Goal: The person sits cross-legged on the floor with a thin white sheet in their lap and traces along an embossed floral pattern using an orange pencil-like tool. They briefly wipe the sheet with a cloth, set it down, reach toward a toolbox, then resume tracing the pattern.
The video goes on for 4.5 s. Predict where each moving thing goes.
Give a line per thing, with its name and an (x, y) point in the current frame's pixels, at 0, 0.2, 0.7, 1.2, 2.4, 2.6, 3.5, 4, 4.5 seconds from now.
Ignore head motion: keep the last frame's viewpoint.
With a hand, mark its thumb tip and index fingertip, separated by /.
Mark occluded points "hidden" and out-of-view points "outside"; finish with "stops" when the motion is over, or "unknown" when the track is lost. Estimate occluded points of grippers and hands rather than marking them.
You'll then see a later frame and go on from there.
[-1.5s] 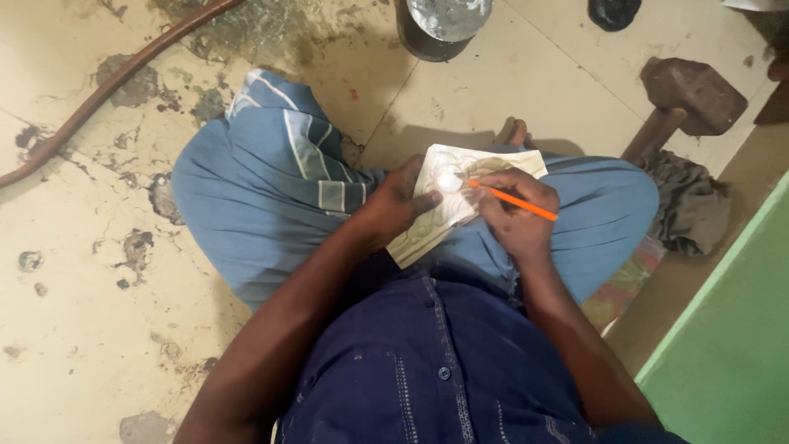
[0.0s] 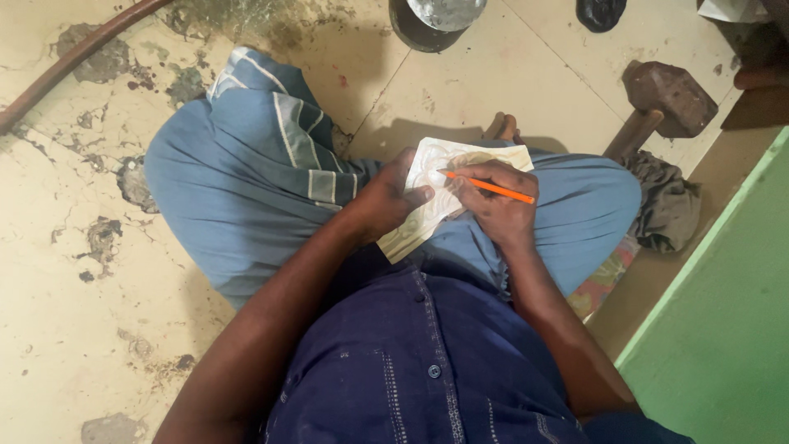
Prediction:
right hand: (454, 171)/(456, 159) (456, 172)/(458, 160) (466, 183)/(466, 170) (463, 181)/(462, 169) (467, 186)/(465, 174) (464, 182)/(464, 170) (460, 183)/(462, 173) (461, 179)/(463, 167) (467, 180)/(466, 169)

